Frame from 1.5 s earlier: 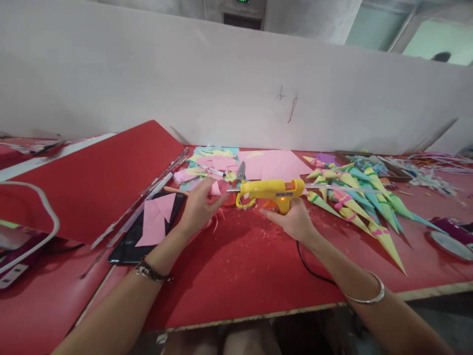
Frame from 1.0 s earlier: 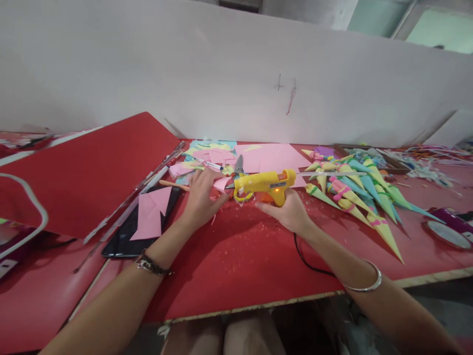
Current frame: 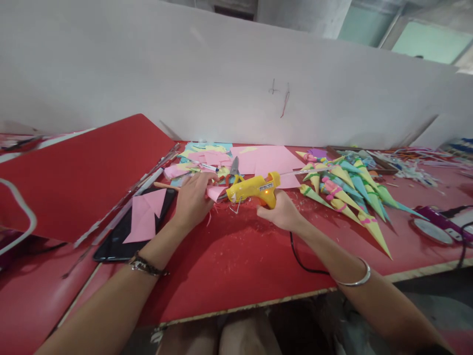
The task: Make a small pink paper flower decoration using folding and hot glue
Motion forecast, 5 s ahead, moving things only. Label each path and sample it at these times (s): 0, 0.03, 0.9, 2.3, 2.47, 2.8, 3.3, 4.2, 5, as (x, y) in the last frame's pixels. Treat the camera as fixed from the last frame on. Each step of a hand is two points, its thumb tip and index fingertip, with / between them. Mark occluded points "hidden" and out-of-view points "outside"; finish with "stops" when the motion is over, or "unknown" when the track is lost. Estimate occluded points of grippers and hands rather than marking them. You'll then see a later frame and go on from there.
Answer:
yellow hot glue gun: (255, 188) (255, 189) (257, 187) (256, 188) (256, 189) (255, 190) (256, 189) (262, 182) (259, 185)
right hand: (257, 208)/(261, 206) (258, 208)/(261, 206) (266, 202)/(265, 202) (264, 198)/(261, 187) (257, 200)/(260, 186) (262, 199)/(259, 187) (268, 200)/(262, 191) (270, 194)/(267, 192) (261, 204)/(263, 203)

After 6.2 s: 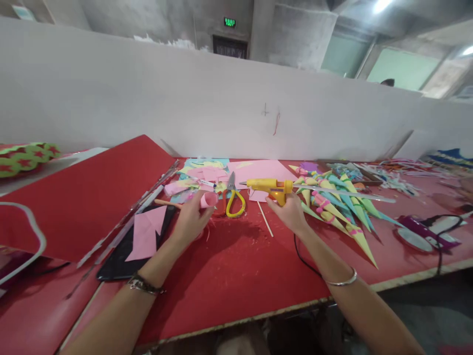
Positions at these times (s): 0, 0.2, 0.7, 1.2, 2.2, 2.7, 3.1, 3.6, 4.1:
yellow hot glue gun: (272, 187) (280, 184) (294, 210) (297, 210) (300, 216) stops
pink paper cone: (208, 201) (202, 201) (208, 260) (201, 264) (201, 264) (201, 264) (201, 264) (201, 264) hidden
pink folded paper flower: (208, 228) (208, 228) (208, 228) (208, 228) (204, 223) (226, 227) (224, 227) (222, 238) (218, 250)
left hand: (209, 204)/(209, 204) (208, 202)/(205, 209) (198, 267)/(201, 264) (195, 251)/(189, 246) (198, 223)/(198, 229) (211, 225)/(215, 231) (211, 227)/(216, 232) (224, 246)/(227, 227) (227, 254)/(231, 232)
right hand: (268, 196)/(270, 196) (279, 194)/(279, 198) (298, 220)/(294, 213) (299, 224)/(296, 216) (336, 299)/(329, 267) (233, 233)/(225, 209) (232, 229)/(227, 223) (231, 239)/(228, 243) (229, 242)/(224, 249)

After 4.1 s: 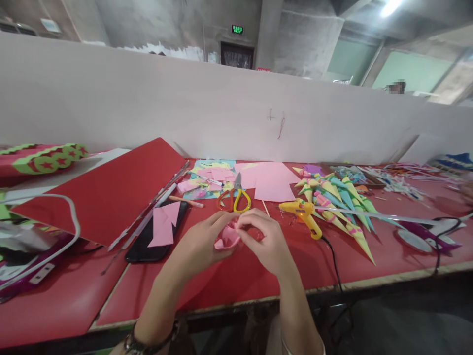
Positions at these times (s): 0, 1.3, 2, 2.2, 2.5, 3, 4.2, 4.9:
pink folded paper flower: (228, 237) (223, 230) (225, 231) (222, 228) (222, 229) (225, 232) (232, 229) (229, 237)
left hand: (236, 242)/(239, 224) (222, 239)/(224, 233) (224, 237)/(225, 235) (223, 235)/(227, 229) (220, 234)/(222, 228) (223, 236)/(227, 202) (228, 240)/(232, 228) (225, 246)/(227, 246)
right hand: (238, 230)/(234, 235) (221, 241)/(216, 226) (223, 237)/(216, 230) (217, 240)/(217, 217) (213, 240)/(214, 219) (216, 240)/(212, 224) (226, 235)/(222, 230) (222, 241)/(221, 241)

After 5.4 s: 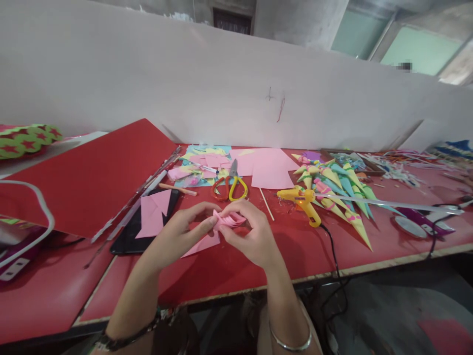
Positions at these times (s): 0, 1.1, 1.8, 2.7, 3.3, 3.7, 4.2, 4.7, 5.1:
pink paper cone: (205, 243) (205, 243) (214, 234) (216, 214) (217, 215) (218, 216) (215, 217) (214, 221) (211, 226)
pink folded paper flower: (228, 220) (232, 214) (236, 210) (244, 207) (240, 207) (240, 207) (236, 210) (233, 212) (232, 216)
left hand: (218, 219)/(221, 222) (213, 223)/(212, 215) (212, 242)/(211, 236) (215, 219)/(207, 221) (211, 221)/(209, 219) (209, 221)/(209, 217) (211, 220)/(208, 218) (214, 223)/(208, 223) (220, 234)/(212, 229)
right hand: (221, 225)/(220, 221) (225, 217)/(222, 211) (230, 212)/(228, 208) (238, 210)/(240, 202) (236, 211)/(238, 202) (237, 208)/(239, 202) (232, 213)/(234, 205) (231, 215)/(233, 208) (230, 219)/(231, 210)

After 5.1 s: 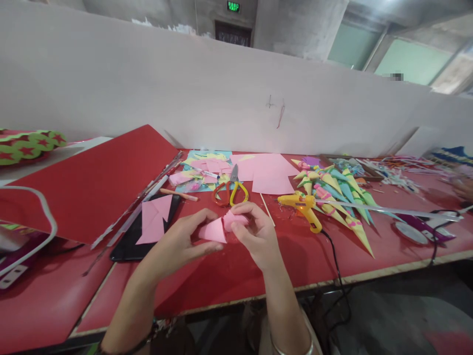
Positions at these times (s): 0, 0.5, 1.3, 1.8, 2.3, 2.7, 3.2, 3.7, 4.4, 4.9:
pink paper cone: (214, 232) (212, 227) (212, 227) (213, 229) (215, 227) (214, 224) (215, 226) (222, 221) (218, 218) (219, 217)
left hand: (223, 240)/(214, 235) (220, 234)/(212, 229) (221, 232)/(208, 228) (220, 235)/(207, 237) (218, 233)/(209, 236) (216, 228)/(214, 223) (215, 229)/(218, 219) (217, 225)/(221, 213) (215, 223)/(220, 209) (217, 222)/(222, 208)
right hand: (233, 225)/(233, 216) (229, 227)/(222, 222) (229, 229)/(223, 225) (227, 229)/(221, 228) (228, 228)/(220, 224) (229, 225)/(222, 222) (227, 227)/(221, 226) (231, 223)/(226, 221) (233, 220)/(226, 215) (230, 221)/(228, 219)

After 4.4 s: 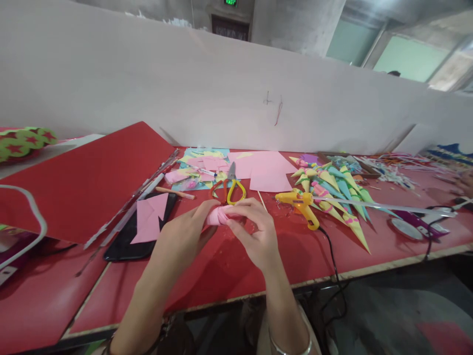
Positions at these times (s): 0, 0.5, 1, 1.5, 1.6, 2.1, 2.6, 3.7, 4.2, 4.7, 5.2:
pink paper cone: (214, 217) (216, 215) (221, 215) (221, 214) (223, 213) (222, 212) (220, 213) (215, 216) (222, 219) (224, 225) (219, 223)
left hand: (212, 222)/(216, 207) (213, 220)/(218, 207) (218, 217)/(220, 208) (217, 216)/(220, 206) (219, 215)/(220, 205) (222, 216)/(221, 205) (226, 217)/(223, 204) (224, 219)/(222, 191) (228, 227)/(229, 192) (223, 233)/(231, 209) (219, 222)/(218, 215)
right hand: (229, 218)/(222, 214) (226, 219)/(224, 218) (234, 212)/(230, 212) (233, 214)/(228, 214) (234, 212)/(229, 212) (234, 214)/(226, 211) (236, 212)/(227, 208) (222, 227)/(233, 196) (215, 227)/(217, 209) (216, 229)/(217, 217) (214, 228)/(212, 215)

